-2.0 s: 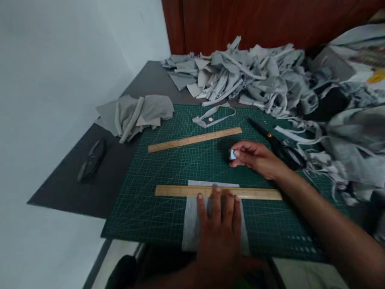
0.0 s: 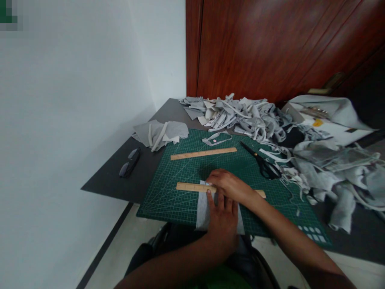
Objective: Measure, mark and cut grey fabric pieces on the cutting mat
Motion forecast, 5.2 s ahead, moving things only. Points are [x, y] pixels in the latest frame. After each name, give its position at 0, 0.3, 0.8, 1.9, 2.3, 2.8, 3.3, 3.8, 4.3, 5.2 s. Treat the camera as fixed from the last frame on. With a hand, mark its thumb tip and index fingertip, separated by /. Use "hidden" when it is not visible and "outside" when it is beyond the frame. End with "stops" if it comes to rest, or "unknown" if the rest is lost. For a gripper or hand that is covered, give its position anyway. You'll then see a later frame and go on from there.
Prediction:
light blue tailor's chalk: [208, 183] [213, 184] [228, 184] [258, 148] [256, 151] [259, 151] [261, 152] stops
wooden ruler: [220, 190] [220, 190] [220, 190] [220, 190] [220, 190] [219, 171] [221, 159] stops
square grey fabric piece: [219, 209] [219, 209] [219, 209] [219, 209] [219, 209] [216, 204] [214, 202] [211, 193] [211, 191] [215, 185]
black tailor's scissors: [262, 163] [262, 163] [262, 163] [262, 163] [262, 163] [262, 163] [262, 163] [263, 156] [261, 157] [247, 154]
left hand: [242, 233]/[235, 197] [243, 232]/[235, 197] [244, 228]/[235, 193] [249, 227]/[233, 191] [250, 226]/[236, 189] [250, 226]/[239, 208] [237, 225]/[236, 217] [226, 173]/[225, 166] [222, 168]/[215, 163] [223, 167]/[225, 162]
right hand: [214, 184]/[208, 189] [218, 184]/[214, 190] [232, 185]/[227, 189] [262, 148]/[259, 147] [257, 151]/[256, 148] [227, 173]/[225, 173] [256, 158]/[256, 156] [265, 164]/[259, 158] [264, 169]/[258, 155] [247, 150]/[243, 158]

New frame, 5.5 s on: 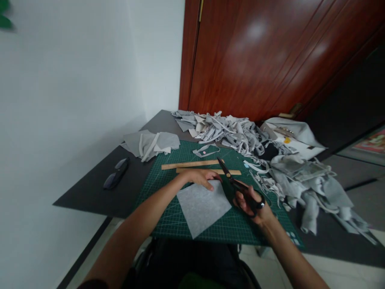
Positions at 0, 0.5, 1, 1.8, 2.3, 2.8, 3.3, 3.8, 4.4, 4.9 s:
square grey fabric piece: [203, 206] [207, 216] [205, 210] [206, 214] stops
black tailor's scissors: [236, 185] [264, 268] [263, 281] outside outside [260, 288] [259, 287] [259, 286] [258, 288] [255, 274]
left hand: [213, 192]/[222, 184] [222, 204]/[236, 194] [221, 200]/[231, 189] [223, 207]/[230, 193] [222, 208]/[224, 198] stops
right hand: [248, 187]/[233, 184] outside/[259, 254] unknown

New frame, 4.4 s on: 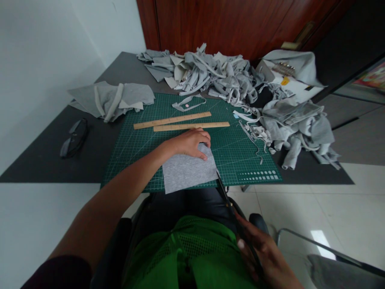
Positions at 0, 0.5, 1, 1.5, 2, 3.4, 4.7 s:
black tailor's scissors: [234, 217] [232, 208] [227, 198] stops
right hand: [239, 235]/[230, 214] [238, 223]/[230, 208] [227, 210]/[225, 198] [226, 212]/[224, 200] [226, 213]/[224, 200] [227, 217]/[224, 199] [230, 219]/[226, 205]

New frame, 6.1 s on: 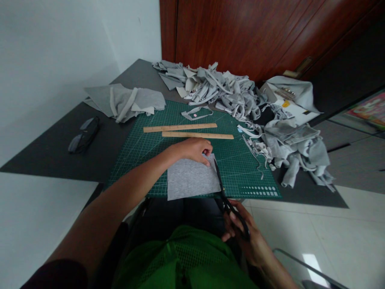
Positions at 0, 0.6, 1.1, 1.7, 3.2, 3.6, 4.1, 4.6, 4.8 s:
black tailor's scissors: [226, 201] [224, 201] [224, 200] [224, 199] [225, 202] [226, 199] [224, 191] stops
right hand: [230, 212]/[225, 204] [224, 208]/[225, 203] [224, 210]/[225, 206] [224, 210]/[225, 206] [224, 212]/[224, 207] [233, 210]/[230, 208] [225, 199]/[227, 198] [222, 199]/[225, 198] [221, 200]/[224, 198]

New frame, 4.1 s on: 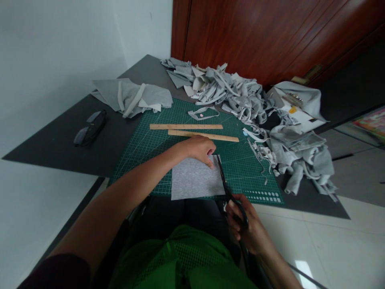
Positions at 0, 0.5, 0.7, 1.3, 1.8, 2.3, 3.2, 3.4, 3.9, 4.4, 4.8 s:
square grey fabric piece: [197, 177] [197, 177] [197, 176] [196, 177] [196, 176] [196, 176] [201, 157] [211, 158] [215, 163] stops
black tailor's scissors: [229, 193] [228, 193] [227, 193] [227, 195] [251, 192] [249, 211] [227, 208] [248, 201] [229, 231] stops
narrow grey fabric strip: hidden hidden hidden hidden [240, 172] [260, 173] stops
left hand: [211, 168]/[207, 156] [211, 168]/[208, 157] [210, 168]/[207, 156] [211, 168]/[208, 157] [210, 165]/[216, 153] [214, 163]/[221, 159] [201, 137]/[201, 133] [201, 143]/[206, 135] [204, 160]/[208, 149] [207, 163]/[211, 152] [206, 166]/[212, 152]
right hand: [231, 202]/[231, 201] [228, 202]/[229, 201] [227, 202]/[228, 201] [229, 202]/[228, 200] [249, 200]/[253, 202] [259, 226]/[253, 219] [236, 221]/[232, 215] [255, 214]/[249, 208] [250, 268]/[234, 236] [246, 264]/[230, 240] [247, 266]/[230, 241]

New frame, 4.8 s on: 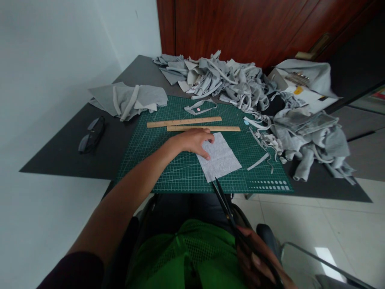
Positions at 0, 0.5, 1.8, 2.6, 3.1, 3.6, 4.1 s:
black tailor's scissors: [233, 224] [230, 219] [226, 214] stops
right hand: [252, 255]/[236, 232] [240, 241]/[229, 222] [237, 234]/[227, 217] [236, 237]/[228, 219] [236, 237]/[226, 218] [239, 241]/[230, 218] [239, 244]/[227, 219]

